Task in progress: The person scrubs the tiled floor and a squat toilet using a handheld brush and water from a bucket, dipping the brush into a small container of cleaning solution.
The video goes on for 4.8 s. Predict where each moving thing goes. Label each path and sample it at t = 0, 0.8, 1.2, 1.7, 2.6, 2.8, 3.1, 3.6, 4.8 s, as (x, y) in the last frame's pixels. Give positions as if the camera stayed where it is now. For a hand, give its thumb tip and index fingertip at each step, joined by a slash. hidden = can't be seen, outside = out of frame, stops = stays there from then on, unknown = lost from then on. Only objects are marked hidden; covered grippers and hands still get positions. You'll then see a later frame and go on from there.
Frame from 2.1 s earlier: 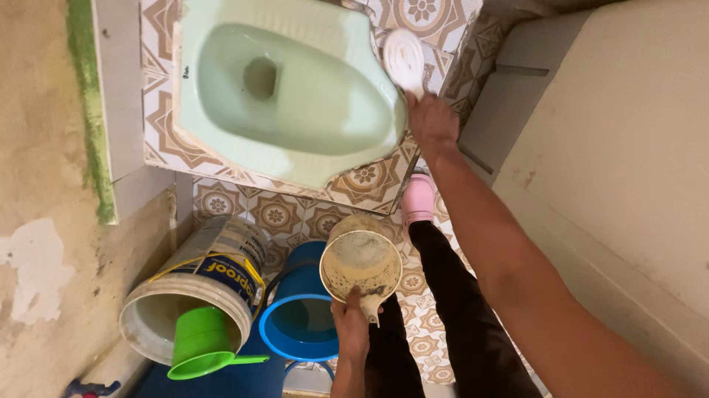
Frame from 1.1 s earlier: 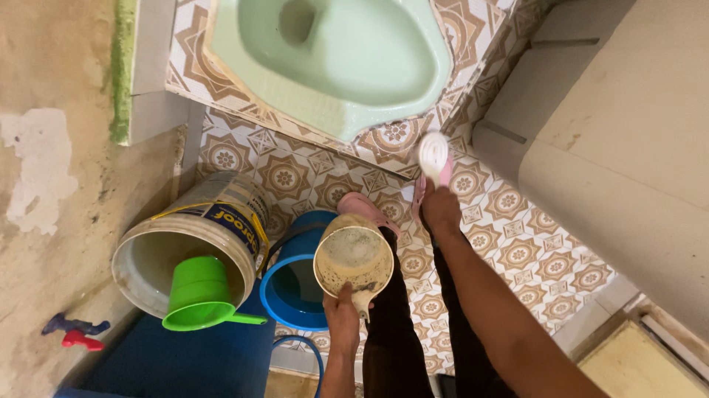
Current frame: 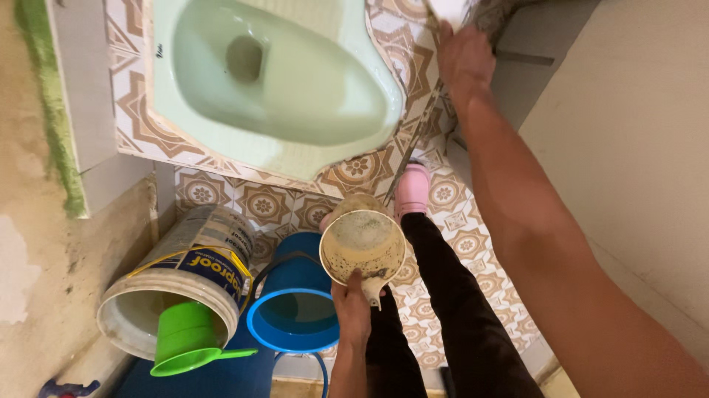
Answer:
white scrub brush: (449, 11) (335, 250) (327, 227) (381, 125) (423, 45) (407, 19) (410, 2) outside outside
stained beige dipper: (362, 243) (329, 230) (310, 239) (316, 194) (315, 212) (303, 211) (271, 220) (271, 229) (329, 207)
left hand: (357, 267)/(360, 256) (321, 265)/(289, 245) (304, 268)/(259, 254) (315, 232)/(279, 215) (310, 244)/(295, 226) (294, 242)/(284, 223) (263, 251)/(243, 231) (264, 261)/(242, 240) (319, 239)/(319, 226)
right hand: (446, 23)/(459, 48) (358, 273)/(381, 260) (337, 243)/(363, 243) (416, 171)/(438, 183) (422, 73)/(435, 93) (404, 62)/(425, 71) (405, 54)/(417, 34) (276, 9)/(308, 26) outside/(457, 2)

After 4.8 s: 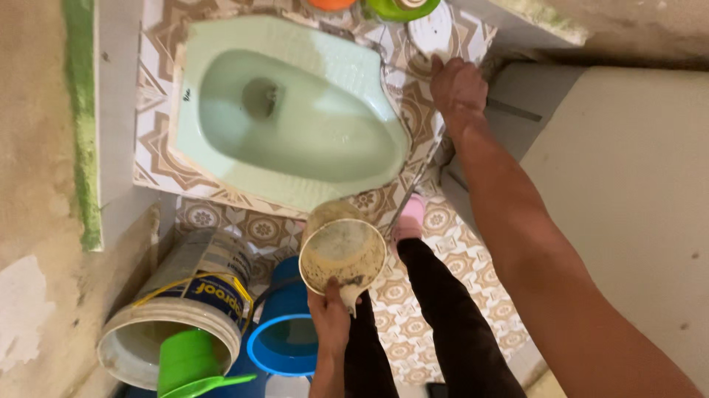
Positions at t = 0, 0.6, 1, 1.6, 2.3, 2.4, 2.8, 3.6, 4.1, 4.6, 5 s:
white scrub brush: (432, 35) (470, 65) (441, 144) (430, 51) (430, 143) (431, 161) (427, 160) (348, 62) (275, 45) (414, 101) (445, 165)
stained beige dipper: (342, 252) (341, 264) (347, 268) (330, 271) (319, 276) (323, 278) (336, 283) (310, 271) (298, 278) (329, 281) (342, 291)
left hand: (334, 283)/(333, 270) (332, 289)/(329, 274) (341, 293)/(338, 276) (321, 295)/(321, 282) (310, 303)/(309, 288) (314, 305)/(312, 291) (325, 310)/(322, 295) (300, 300)/(292, 282) (286, 304)/(282, 286) (318, 310)/(315, 292) (335, 320)/(330, 305)
right hand: (434, 59)/(453, 75) (471, 87)/(478, 109) (440, 169)/(444, 185) (429, 76)/(448, 93) (429, 166)/(442, 182) (430, 183)/(445, 198) (429, 183)/(440, 197) (358, 91)/(383, 103) (278, 54)/(315, 63) (419, 125)/(443, 136) (440, 178)/(454, 187)

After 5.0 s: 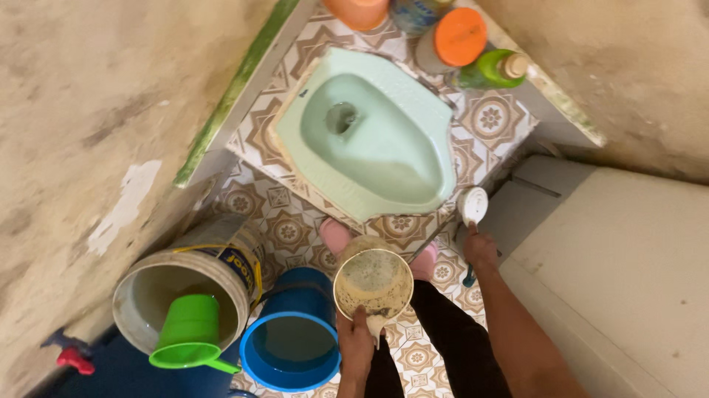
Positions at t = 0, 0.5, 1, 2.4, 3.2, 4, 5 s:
white scrub brush: (473, 210) (430, 102) (275, 207) (340, 66) (352, 58) (265, 155) (318, 74)
stained beige dipper: (372, 281) (338, 277) (273, 236) (265, 260) (273, 269) (274, 279) (284, 273)
left hand: (360, 304)/(356, 291) (326, 304)/(321, 286) (269, 261)/(238, 247) (267, 280)/(247, 269) (274, 294)/(267, 282) (276, 304)/(273, 294) (284, 295)/(285, 286)
right hand: (468, 219)/(475, 232) (432, 111)/(439, 135) (300, 219)/(332, 224) (342, 70)/(363, 81) (356, 68)/(378, 71) (280, 176)/(300, 178) (325, 96)/(348, 103)

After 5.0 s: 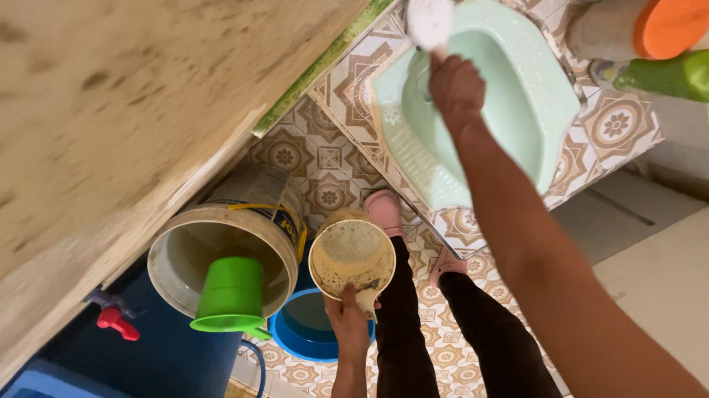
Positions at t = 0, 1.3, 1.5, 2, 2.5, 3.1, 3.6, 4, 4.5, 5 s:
white scrub brush: (431, 27) (482, 218) (448, 202) (380, 123) (459, 207) (537, 200) (425, 219) (414, 212) (514, 223) hidden
stained beige dipper: (351, 256) (395, 319) (387, 311) (368, 296) (388, 310) (407, 327) (384, 318) (374, 315) (407, 315) (417, 302)
left hand: (351, 282)/(348, 270) (395, 346)/(387, 327) (386, 338)/(380, 321) (364, 320)/(356, 303) (389, 337)/(381, 320) (409, 352)/(404, 337) (385, 343)/(379, 329) (374, 343)/(365, 324) (407, 340)/(399, 323) (415, 325)/(410, 313)
right hand: (432, 57)/(453, 71) (488, 242)/(500, 248) (456, 224)/(471, 228) (387, 148)/(404, 156) (467, 229)/(479, 235) (535, 223)/(534, 234) (432, 241)/(444, 247) (422, 234)/(436, 239) (511, 245)/(512, 257) (583, 166)/(591, 172)

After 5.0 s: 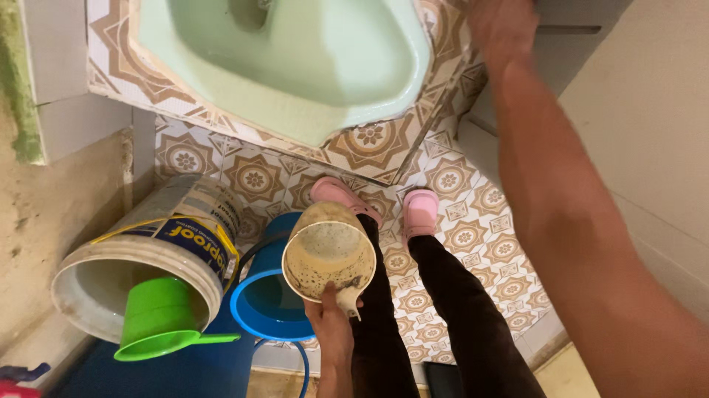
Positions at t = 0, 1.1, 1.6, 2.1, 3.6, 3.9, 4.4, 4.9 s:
white scrub brush: hidden (314, 135) (188, 68) (349, 155) (221, 66) (341, 116) (442, 180) (429, 249)
stained beige dipper: (329, 256) (290, 287) (273, 284) (303, 294) (274, 280) (286, 279) (352, 255) (398, 245)
left hand: (329, 283)/(328, 271) (290, 315)/(289, 301) (270, 313)/(270, 298) (306, 325)/(301, 309) (271, 309)/(266, 294) (285, 312)/(280, 297) (348, 284)/(337, 266) (393, 269)/(363, 248)
right hand: (477, 1)/(495, 3) (327, 160)/(352, 163) (199, 82)/(238, 77) (365, 175)/(391, 172) (238, 87)/(273, 86) (356, 142)/(386, 144) (456, 210)/(475, 219) (459, 278)/(483, 278)

